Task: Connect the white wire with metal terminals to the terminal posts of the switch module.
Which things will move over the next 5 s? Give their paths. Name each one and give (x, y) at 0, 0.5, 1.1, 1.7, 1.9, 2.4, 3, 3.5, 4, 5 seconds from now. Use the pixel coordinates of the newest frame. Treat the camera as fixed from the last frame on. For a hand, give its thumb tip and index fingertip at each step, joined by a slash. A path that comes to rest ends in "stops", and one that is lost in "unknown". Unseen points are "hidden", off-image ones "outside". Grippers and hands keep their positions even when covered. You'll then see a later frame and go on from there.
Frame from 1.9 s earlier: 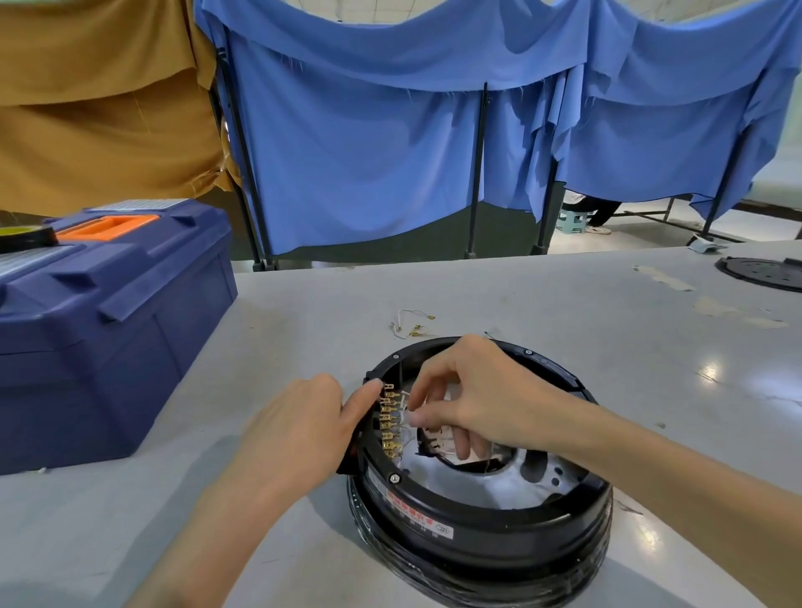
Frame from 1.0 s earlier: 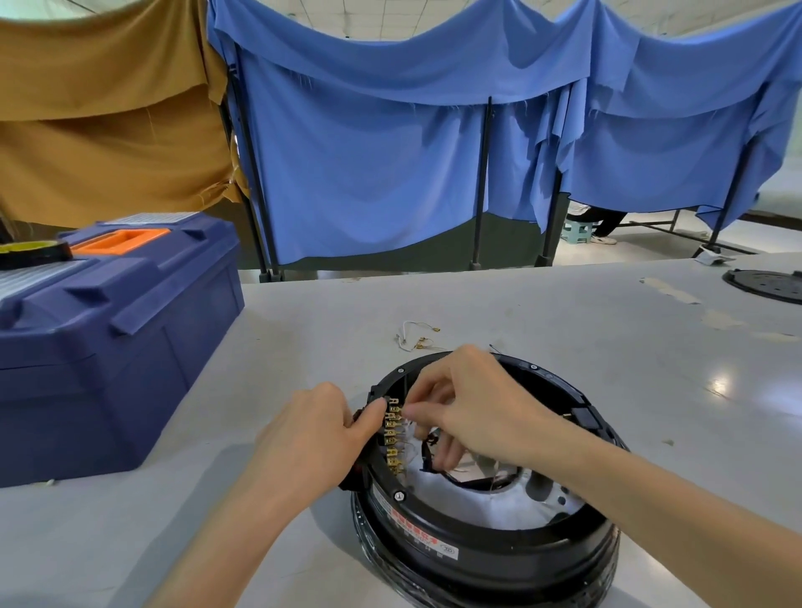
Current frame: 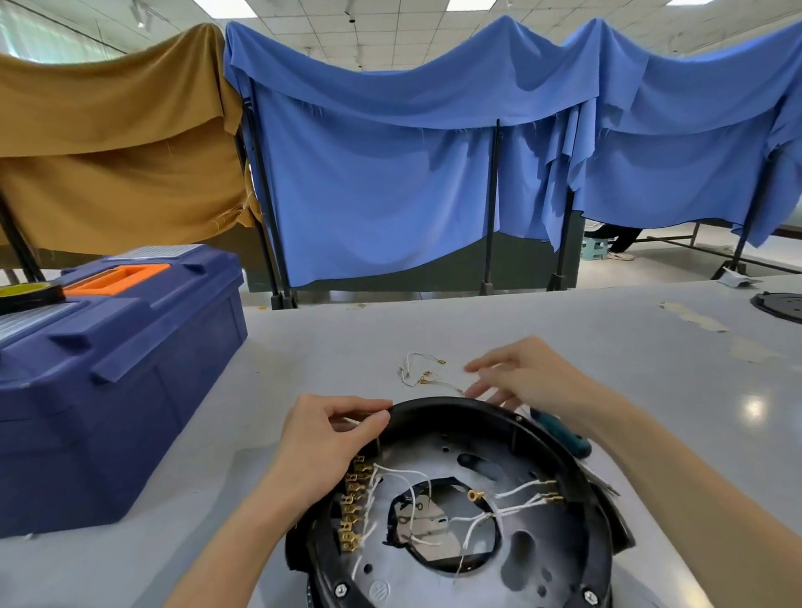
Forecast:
round black appliance base: (457, 516) (462, 520) (460, 523) (460, 536) (459, 537) (459, 538) (464, 540) (489, 547) (490, 552) (489, 556)
white wire with brass ring terminal: (441, 384) (437, 383) (454, 365) (421, 398) (420, 399) (415, 415) (415, 473) (415, 482) stops
left hand: (386, 413)/(394, 406) (380, 418)/(385, 406) (385, 404)/(384, 387) (398, 421)/(401, 415) (398, 425)/(402, 416) (410, 432)/(414, 427) (356, 407)/(325, 451) (369, 412)/(341, 463) (368, 408)/(335, 461) (365, 414)/(329, 473)
right hand: (483, 375)/(464, 374) (457, 392)/(462, 396) (474, 364)/(461, 362) (437, 396)/(429, 381) (437, 397)/(429, 385) (412, 404)/(412, 408) (412, 461)/(411, 464) (415, 466)/(413, 467) (403, 472)/(405, 472) (397, 465)/(399, 470)

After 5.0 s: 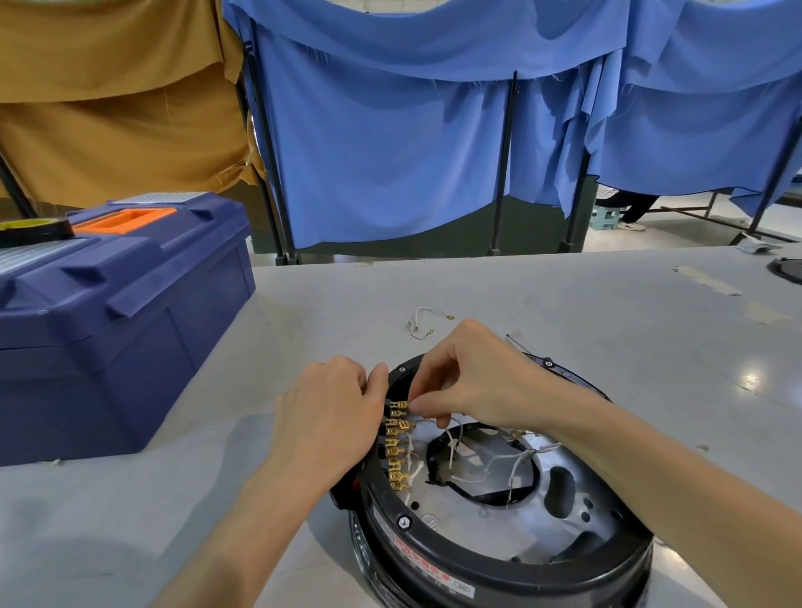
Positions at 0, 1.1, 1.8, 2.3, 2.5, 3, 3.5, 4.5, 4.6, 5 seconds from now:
white wire with brass ring terminal: (424, 416) (419, 418) (417, 418) (406, 416) (403, 417) (409, 416) (408, 417) (405, 416) (404, 416) (404, 410)
left hand: (379, 355)/(344, 407) (381, 357)/(345, 406) (382, 359)/(343, 404) (392, 370)/(332, 406) (393, 369)/(333, 407) (396, 370)/(336, 407) (396, 371)/(336, 410) (393, 367)/(337, 409) stops
right hand: (410, 402)/(412, 408) (409, 404)/(411, 409) (406, 405)/(408, 410) (400, 433)/(401, 417) (394, 434)/(397, 424) (404, 423)/(409, 420) (412, 413)/(414, 420) (410, 418)/(416, 420) (411, 417)/(415, 421) (409, 425)/(409, 431)

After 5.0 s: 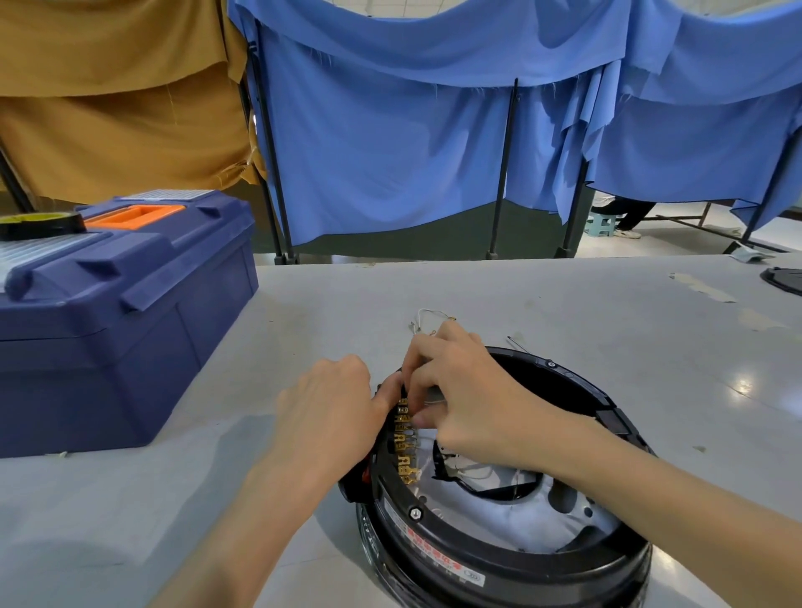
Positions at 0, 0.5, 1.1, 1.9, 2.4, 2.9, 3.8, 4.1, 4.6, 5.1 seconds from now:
round black appliance base: (503, 480) (507, 480) (504, 479) (472, 453) (470, 454) (471, 456) (470, 450) (469, 456) stops
white wire with metal terminals: (415, 328) (415, 328) (415, 328) (415, 328) (415, 328) (420, 324) (429, 315) (414, 364) (403, 345) (405, 362)
left hand: (396, 362)/(348, 403) (394, 364)/(352, 402) (397, 366)/(349, 407) (388, 353)/(364, 375) (384, 351)/(373, 380) (385, 352)/(373, 380) (393, 340)/(388, 336) (418, 340)/(414, 344) (402, 333)/(406, 337) (406, 336)/(404, 340)
right hand: (415, 422)/(416, 426) (429, 416)/(417, 417) (418, 421)/(416, 423) (467, 354)/(448, 338) (441, 332)/(419, 338) (449, 348)/(451, 348) (439, 338)/(438, 320) (430, 377)/(422, 358) (397, 360)/(416, 336) (415, 379)/(418, 369)

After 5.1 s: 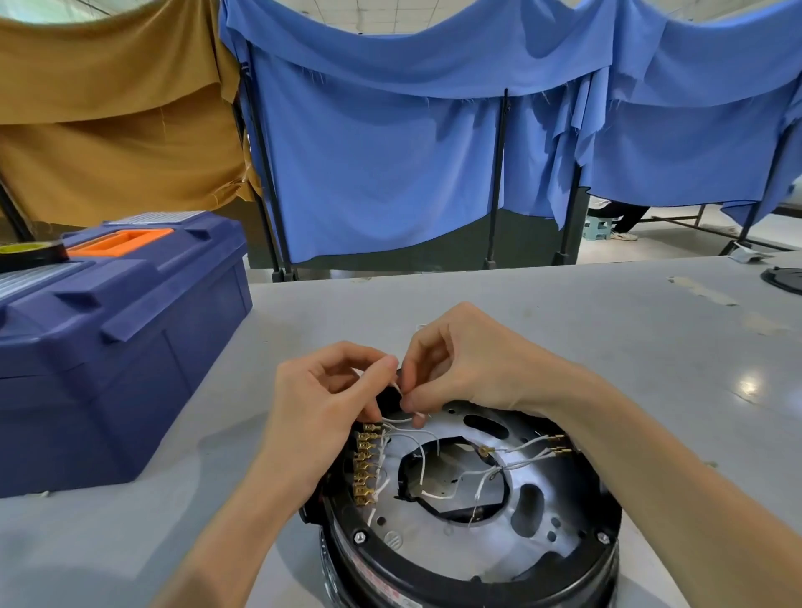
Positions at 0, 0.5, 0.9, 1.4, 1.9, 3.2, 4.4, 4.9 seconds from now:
white wire with metal terminals: (399, 386) (386, 373) (384, 373) (399, 451) (381, 461) hidden (381, 463) hidden
left hand: (398, 360)/(396, 364) (385, 341)/(387, 375) (385, 346)/(380, 381) (364, 425)/(316, 479) (362, 444)/(309, 488) (362, 434)/(316, 482) (361, 411)/(308, 459) (359, 420)/(315, 479)
right hand: (410, 403)/(413, 393) (383, 368)/(386, 369) (380, 367)/(381, 367) (386, 445)/(378, 442) (371, 453)/(362, 452) (377, 449)/(365, 456) (356, 459)/(361, 453) (373, 452)/(370, 455)

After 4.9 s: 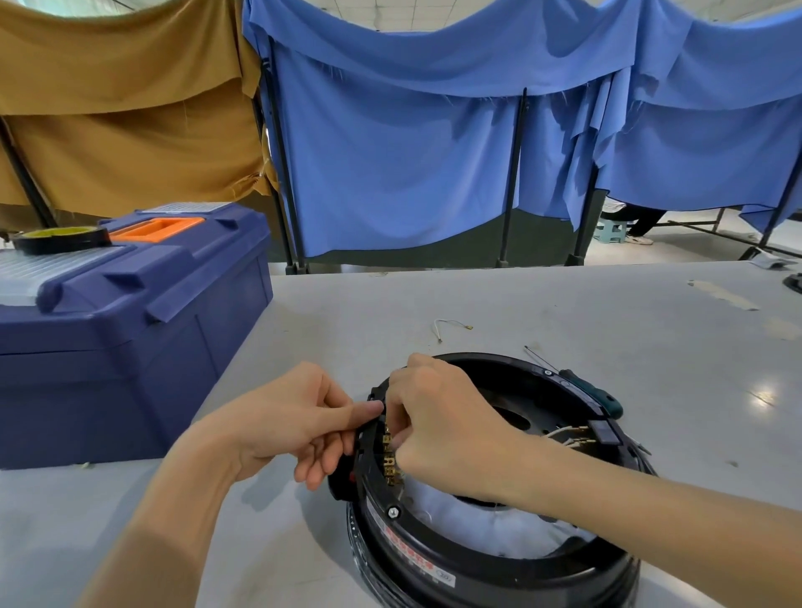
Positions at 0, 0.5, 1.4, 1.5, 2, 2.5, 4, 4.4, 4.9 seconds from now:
round black appliance base: (495, 485) (497, 481) (495, 485) (496, 486) (495, 489) (495, 488) (494, 467) stops
white wire with metal terminals: hidden hidden (404, 449) (402, 449) (401, 449) (400, 449) (427, 433) stops
white wire with metal terminals: (442, 321) (442, 321) (442, 321) (442, 321) (442, 321) (442, 321) (442, 321) (437, 337) (443, 304)
left hand: (387, 405)/(346, 458) (388, 406)/(348, 458) (393, 415)/(345, 450) (388, 420)/(348, 453) (388, 419)/(349, 453) (385, 420)/(348, 454) (400, 368)/(400, 377) (400, 367)/(401, 380) (406, 359)/(399, 341)
right hand: (400, 436)/(399, 438) (397, 434)/(392, 441) (383, 439)/(386, 437) (388, 438)/(388, 441) (414, 426)/(399, 437) (395, 433)/(387, 438) (443, 339)/(426, 328) (469, 343)/(457, 349) (461, 321)/(458, 316)

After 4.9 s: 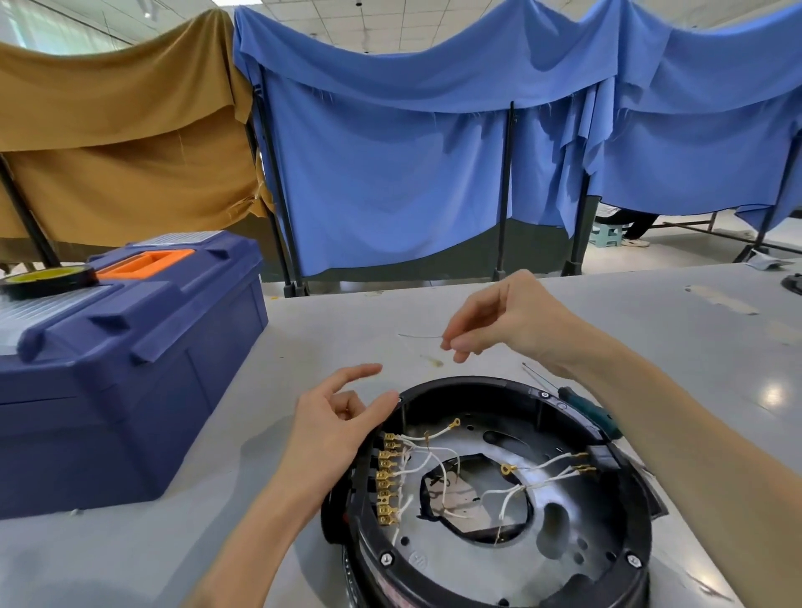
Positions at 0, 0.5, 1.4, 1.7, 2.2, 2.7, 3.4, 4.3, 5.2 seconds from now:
round black appliance base: (494, 499) (492, 506) (491, 514) (491, 515) (490, 514) (477, 498) (465, 475) stops
white wire with metal terminals: (441, 449) (441, 449) (441, 449) (441, 449) (441, 449) (430, 434) hidden hidden hidden
white wire with brass ring terminal: (429, 436) (429, 436) (429, 436) (429, 436) (429, 436) (419, 421) (403, 404) hidden hidden
white wire with metal terminals: (422, 465) (422, 465) (422, 465) (422, 465) (422, 465) (407, 452) hidden hidden hidden
white wire with metal terminals: (429, 337) (417, 341) (436, 348) (465, 364) (537, 425) (550, 425) (491, 458) (398, 461) hidden
left hand: (399, 388)/(391, 369) (419, 405)/(407, 379) (387, 372)/(397, 368) (400, 379)/(408, 368) (397, 382)/(389, 382) (391, 385)/(382, 389) (380, 427)/(336, 467) (373, 441)/(338, 479) (371, 436)/(339, 485)
right hand: (454, 346)/(450, 341) (450, 358)/(453, 349) (424, 378)/(407, 309) (453, 338)/(409, 343) (470, 394)/(479, 400) (489, 404)/(499, 406) (423, 436)/(428, 429) (392, 449)/(392, 452) (396, 440)/(392, 447)

